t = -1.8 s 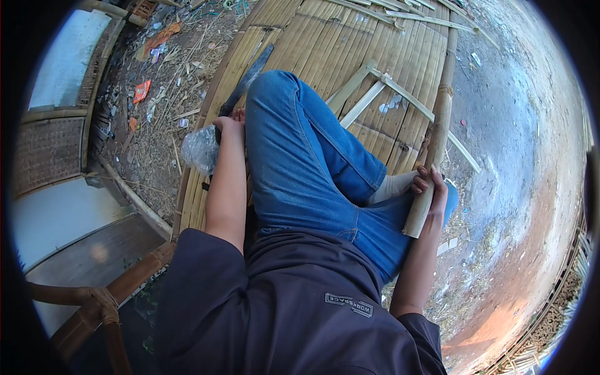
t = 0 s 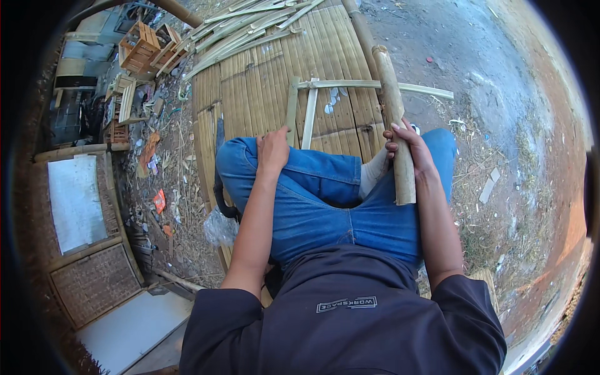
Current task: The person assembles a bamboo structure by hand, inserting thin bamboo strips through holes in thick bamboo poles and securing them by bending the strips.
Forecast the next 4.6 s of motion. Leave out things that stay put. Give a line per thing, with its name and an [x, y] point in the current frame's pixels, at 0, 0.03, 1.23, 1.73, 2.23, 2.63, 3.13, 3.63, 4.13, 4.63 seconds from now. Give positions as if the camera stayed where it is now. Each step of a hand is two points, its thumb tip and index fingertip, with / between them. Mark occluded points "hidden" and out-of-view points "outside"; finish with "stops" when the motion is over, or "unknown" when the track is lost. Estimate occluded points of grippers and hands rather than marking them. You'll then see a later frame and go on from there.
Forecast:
frame of joined bamboo strips: [312, 92] [312, 92] [312, 92] [312, 92] [312, 92] [312, 92] [312, 92] [318, 73] [319, 73] [321, 78]
left hand: [280, 140]/[288, 130] [280, 140]/[288, 131] [288, 137]/[289, 131] [289, 136]/[290, 131] [295, 126]/[285, 122] [281, 118]/[277, 116] [279, 136]/[272, 129] [278, 130]/[267, 118] [278, 135]/[266, 117] [274, 135]/[267, 119]

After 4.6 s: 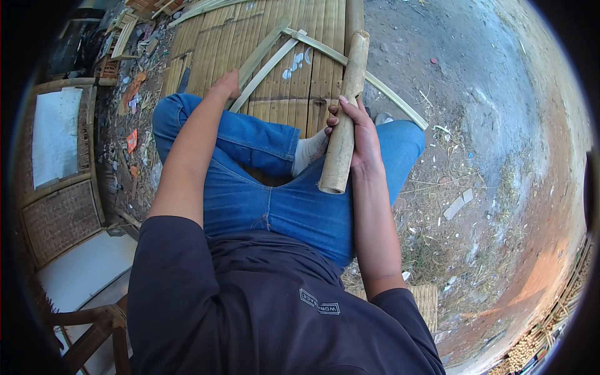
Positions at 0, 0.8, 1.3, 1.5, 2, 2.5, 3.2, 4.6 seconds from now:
thick bamboo tube: [347, 112] [347, 111] [347, 111] [347, 110] [349, 107] [361, 104] [370, 106] [369, 108]
frame of joined bamboo strips: [292, 42] [291, 41] [275, 39] [262, 38] stops
left hand: [235, 93]/[234, 76] [240, 81]/[237, 74] [230, 79]/[228, 75] [224, 81]/[223, 78] [228, 72]/[220, 61] [249, 78]/[232, 59] [256, 73]/[237, 55] [259, 66]/[233, 55]
right hand: [343, 100]/[342, 94] [343, 98]/[343, 95] [342, 99]/[342, 95] [342, 98]/[342, 94] [343, 97]/[345, 92] [357, 104]/[359, 93] [366, 107]/[367, 100] [371, 105]/[362, 107]

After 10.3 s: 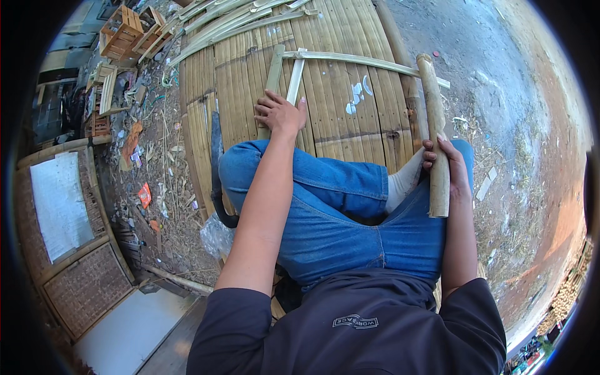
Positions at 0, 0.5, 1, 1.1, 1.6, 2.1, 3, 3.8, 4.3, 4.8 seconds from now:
right hand: [440, 136]/[431, 131] [439, 136]/[431, 127] [440, 136]/[431, 126] [440, 136]/[431, 126] [440, 138]/[433, 127] [440, 135]/[433, 127] [428, 128]/[423, 121] [422, 124]/[417, 119] [423, 125]/[417, 121] [428, 130]/[422, 121]

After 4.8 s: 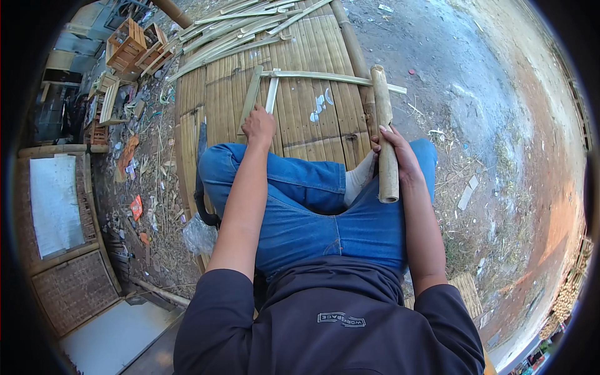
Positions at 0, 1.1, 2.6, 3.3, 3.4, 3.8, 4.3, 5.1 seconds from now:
green bamboo strip with a node: hidden hidden [341, 173] [339, 171] [339, 172] [343, 172] [333, 163] [314, 133]
left hand: [270, 114]/[259, 113] [249, 55]/[250, 46] [377, 193]/[381, 179] [373, 187]/[378, 169] [368, 184]/[374, 162] [298, 157]/[286, 160] [295, 136]/[265, 127] [285, 94]/[293, 91]

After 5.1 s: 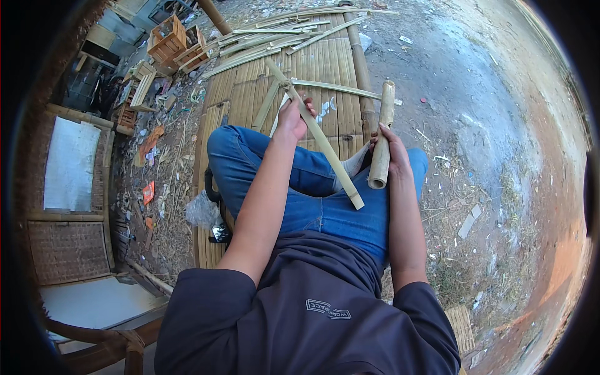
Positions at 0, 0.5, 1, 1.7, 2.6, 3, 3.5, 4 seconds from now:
thick bamboo tube: [384, 134] [388, 135] [399, 116] [348, 106] [349, 111] stops
green bamboo strip with a node: [316, 131] [190, 28] [232, 103] [274, 135] [267, 133] [264, 133] [262, 128] [272, 138]
left hand: [295, 95]/[302, 94] outside [245, 85]/[243, 90] [283, 128]/[278, 125] [265, 118]/[277, 124] [264, 111]/[277, 115] [274, 111]/[269, 110] [284, 120]/[278, 114]
right hand: [381, 124]/[375, 131] [385, 126]/[381, 130] [397, 109]/[393, 109] [348, 116]/[346, 110] stops

